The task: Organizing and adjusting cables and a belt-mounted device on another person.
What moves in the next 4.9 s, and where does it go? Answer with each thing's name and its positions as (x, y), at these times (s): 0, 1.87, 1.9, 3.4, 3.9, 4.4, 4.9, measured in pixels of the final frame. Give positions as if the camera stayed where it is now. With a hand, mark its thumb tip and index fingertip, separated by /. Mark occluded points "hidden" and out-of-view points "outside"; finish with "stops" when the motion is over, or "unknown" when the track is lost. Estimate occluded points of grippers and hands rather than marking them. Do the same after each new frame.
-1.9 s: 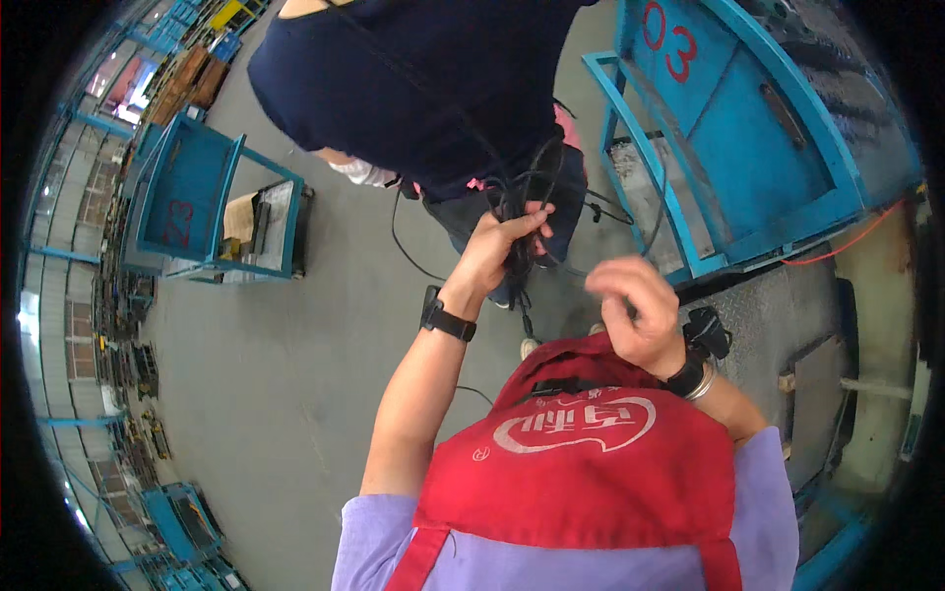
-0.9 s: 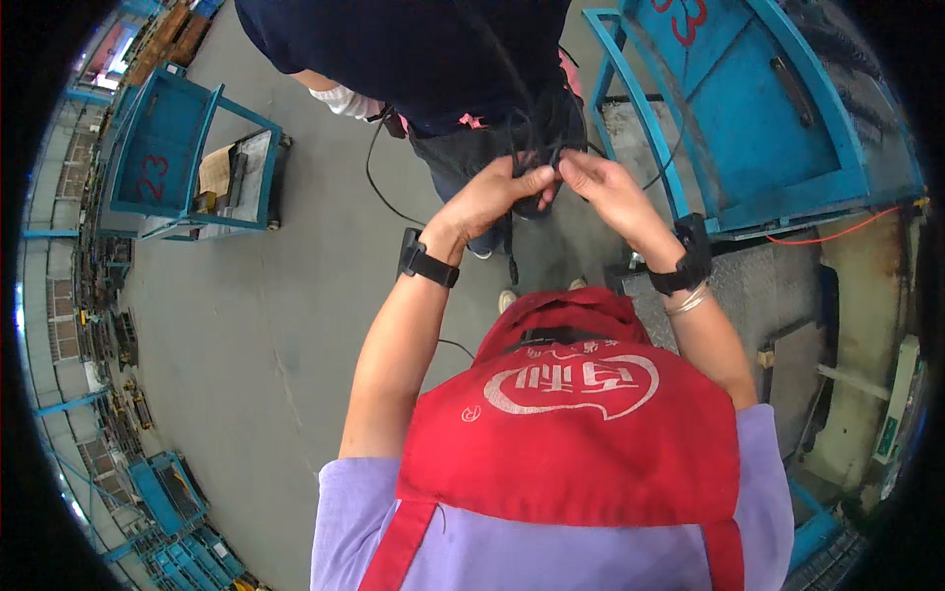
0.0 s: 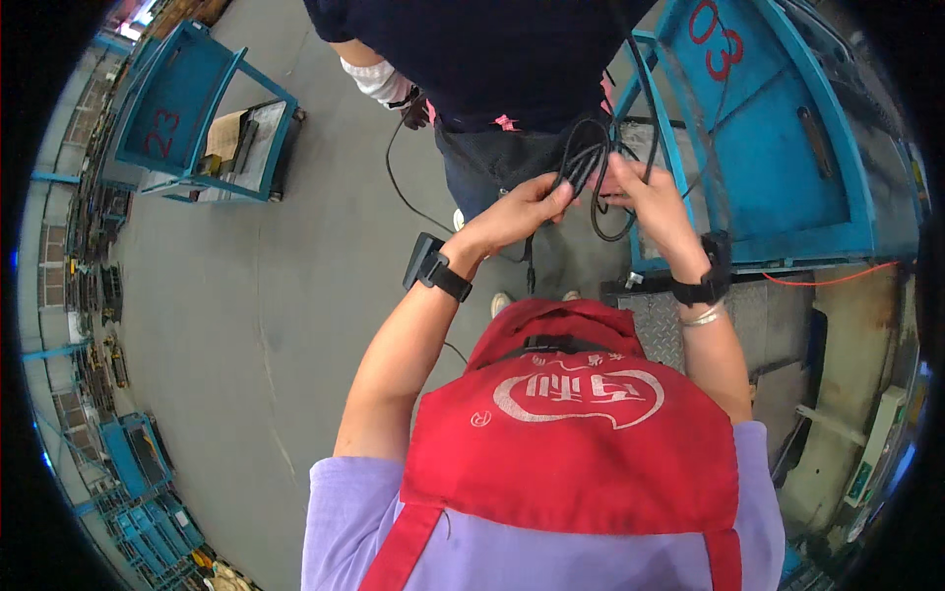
bundle of black cables: (585, 174) (594, 199) (592, 197) (574, 202) (568, 208) (575, 208) (588, 183)
left hand: (577, 201)/(575, 200) (590, 181)/(594, 209) (587, 178)/(594, 208) (586, 171)/(595, 201) (590, 173)/(596, 202) (599, 176)/(600, 201) (591, 173)/(585, 200)
right hand: (619, 151)/(605, 178) (690, 143)/(670, 149) (687, 135)/(667, 142) (639, 118)/(628, 131) (609, 133)/(603, 146) (616, 143)/(619, 159) (609, 132)/(614, 147)

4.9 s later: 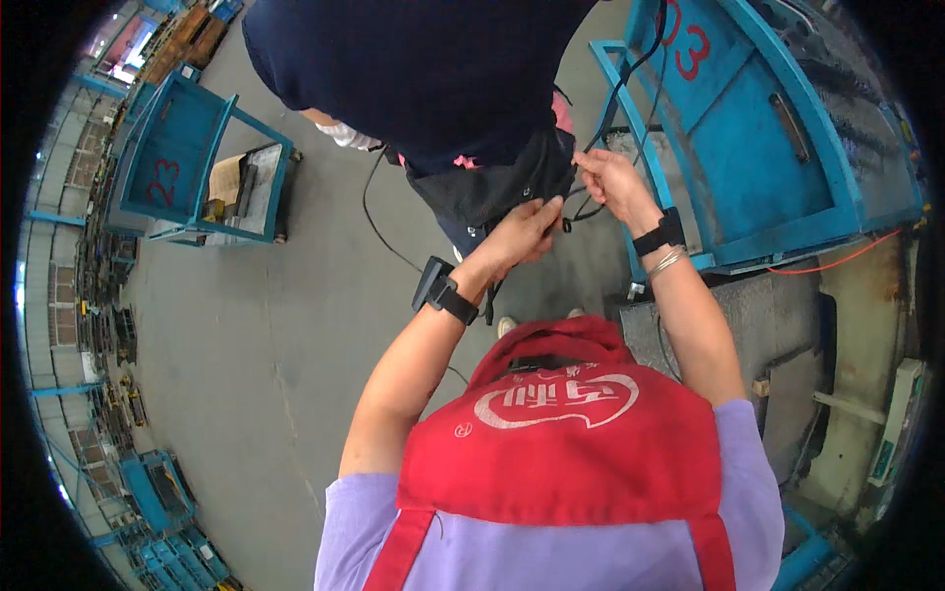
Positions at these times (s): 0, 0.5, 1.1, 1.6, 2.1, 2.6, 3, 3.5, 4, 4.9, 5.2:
bundle of black cables: (558, 210) (546, 222) (531, 237) (553, 206) (538, 204) (528, 220) (520, 226) (526, 217) (526, 218) (537, 209) (536, 200)
left hand: (558, 201)/(556, 227) (542, 197)/(549, 231) (540, 196)/(554, 217) (559, 190)/(565, 214) (544, 193)/(546, 213) (535, 189)/(549, 205) (536, 186)/(551, 197) (536, 192)/(549, 205) (537, 182)/(549, 203) (552, 190)/(542, 215) (552, 195)/(546, 213)
right hand: (576, 155)/(582, 169) (573, 152)/(584, 161) (458, 172)/(439, 142) (578, 119)/(583, 126) (595, 148)/(597, 136) (543, 244)/(544, 237) (542, 261)/(528, 232) (582, 143)/(567, 133) (574, 139)/(572, 163) (559, 187)/(570, 214) (563, 158)/(556, 167)

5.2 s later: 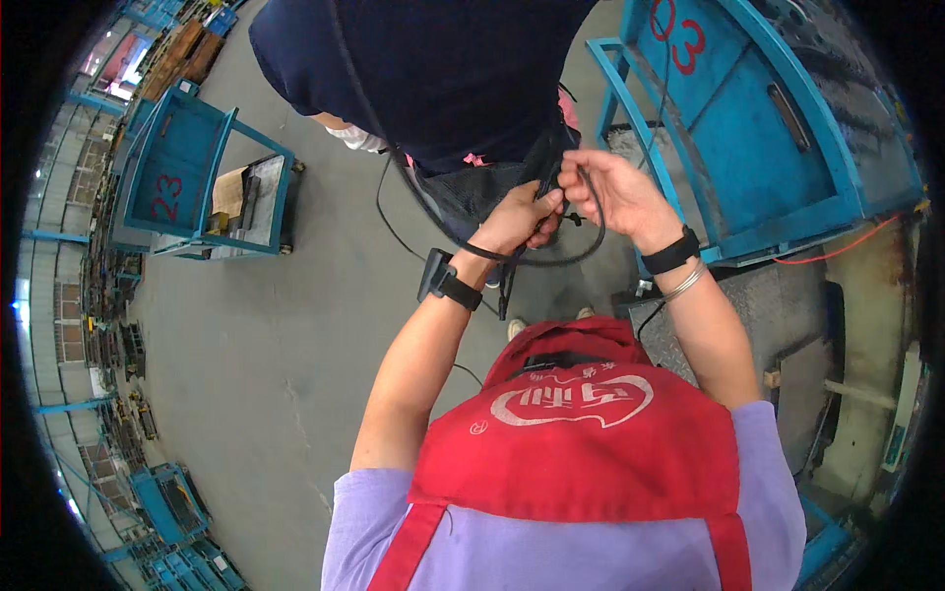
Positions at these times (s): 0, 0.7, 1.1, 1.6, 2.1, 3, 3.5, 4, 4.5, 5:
bundle of black cables: (546, 195) (539, 213) (505, 222) (511, 221) (494, 227) (496, 224) (539, 235) (539, 221) (538, 209) (540, 191)
left hand: (562, 189)/(557, 208) (547, 191)/(554, 222) (492, 171)/(492, 200) (496, 173)/(494, 208) (496, 170)/(496, 206) (513, 173)/(512, 214) (536, 174)/(544, 207) (536, 177)/(548, 207) (531, 172)/(545, 206) (532, 165)/(541, 195)
right hand: (572, 152)/(566, 162) (558, 171)/(547, 185) (554, 223)/(550, 233) (561, 192)/(582, 142) (570, 212)/(578, 192) (550, 222)/(560, 212) (544, 279)/(556, 267) (532, 268)/(546, 228) (539, 164)/(522, 175) (550, 140)/(533, 158)

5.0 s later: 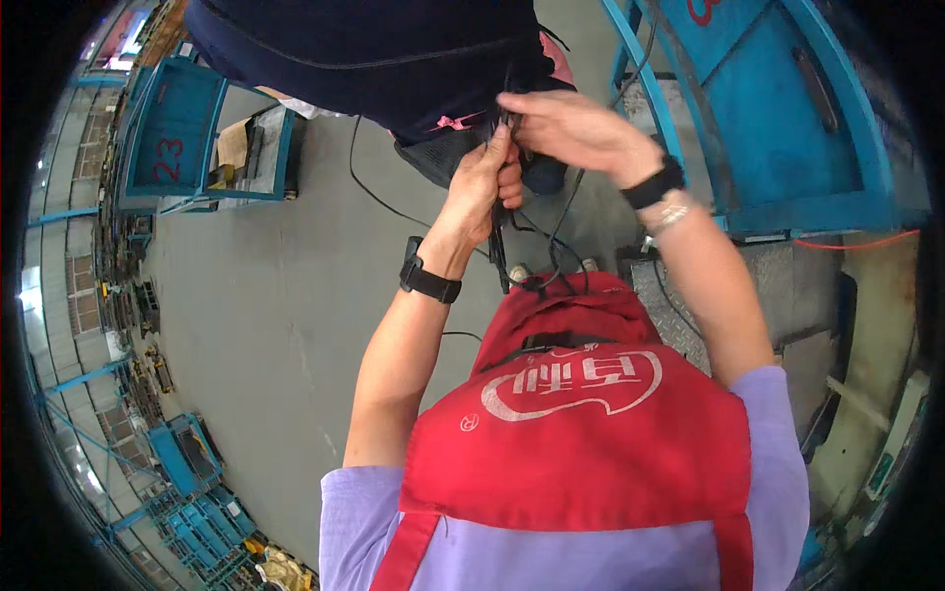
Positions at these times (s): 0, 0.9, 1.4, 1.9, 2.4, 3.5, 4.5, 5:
bundle of black cables: (505, 155) (512, 169) (510, 181) (489, 163) (483, 165) (501, 154) (494, 170) (500, 153)
left hand: (499, 126)/(510, 158) (507, 115)/(516, 147) (502, 122)/(516, 149) (480, 111)/(499, 138) (480, 112)/(493, 142) (500, 112)/(512, 147) (525, 136)/(512, 161) (510, 115)/(525, 147)
right hand: (512, 100)/(495, 120) (630, 185)/(610, 185) (607, 228)/(594, 236) (584, 236)/(553, 257) (555, 180)/(563, 205) (620, 71)/(603, 74) (532, 2)/(523, 15) (582, 36)/(567, 48)

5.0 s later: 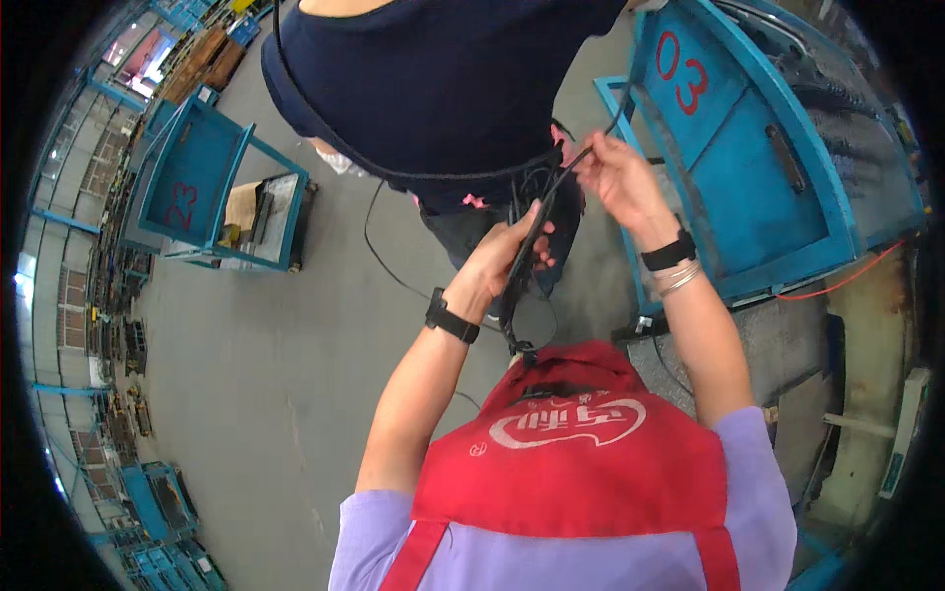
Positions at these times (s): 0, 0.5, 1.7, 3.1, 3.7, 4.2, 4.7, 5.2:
bundle of black cables: (527, 236) (544, 224) (538, 233) (558, 239) (550, 246) (555, 254) (551, 251) (537, 253)
left hand: (536, 203)/(546, 232) (562, 222)/(553, 250) (547, 221)/(548, 239) (573, 264)/(564, 256) (563, 255)/(561, 272) (573, 256)/(568, 270) (549, 225)/(559, 250) (543, 213)/(550, 240)
right hand: (600, 133)/(587, 143) (603, 171)/(585, 177) (571, 276)/(578, 302) (549, 230)/(544, 225) (565, 202)/(559, 202) (556, 231)/(554, 247) (574, 232)/(559, 235) (564, 339)/(558, 334)

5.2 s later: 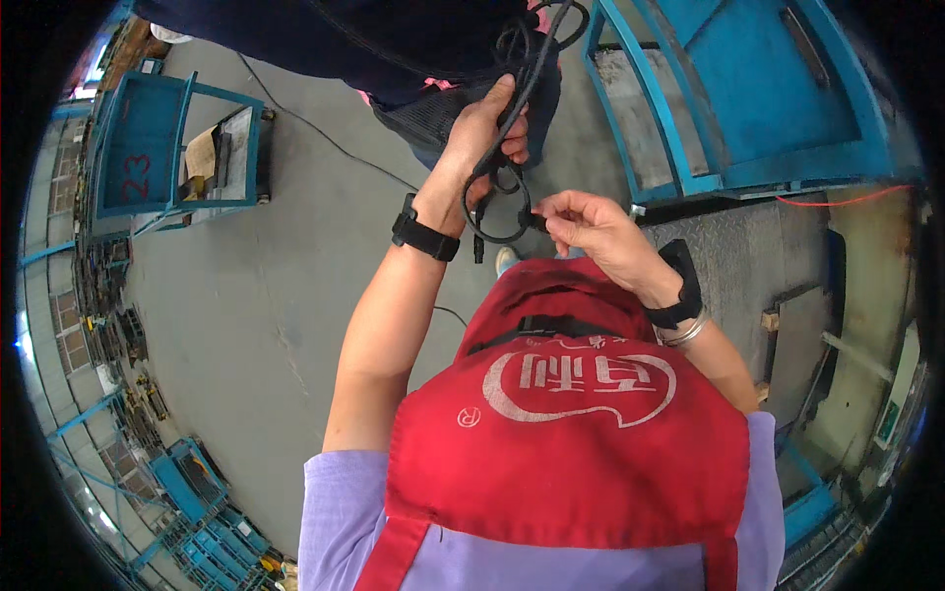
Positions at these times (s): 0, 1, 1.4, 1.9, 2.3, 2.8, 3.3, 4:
bundle of black cables: (506, 126) (491, 129) (497, 132) (505, 125) (511, 122) (507, 127) (501, 125) (523, 104)
left hand: (511, 78)/(523, 110) (492, 75)/(507, 107) (494, 74)/(514, 105) (501, 79)/(538, 107) (509, 84)/(532, 109) (507, 87)/(528, 120) (498, 92)/(516, 127) (549, 131)/(521, 145)
right hand: (549, 228)/(542, 223) (628, 221)/(613, 205) (559, 222)/(558, 202) (554, 169)/(551, 155) (532, 126)/(531, 115) (563, 116)/(554, 106) (551, 133)/(547, 127) (540, 103)/(538, 120)

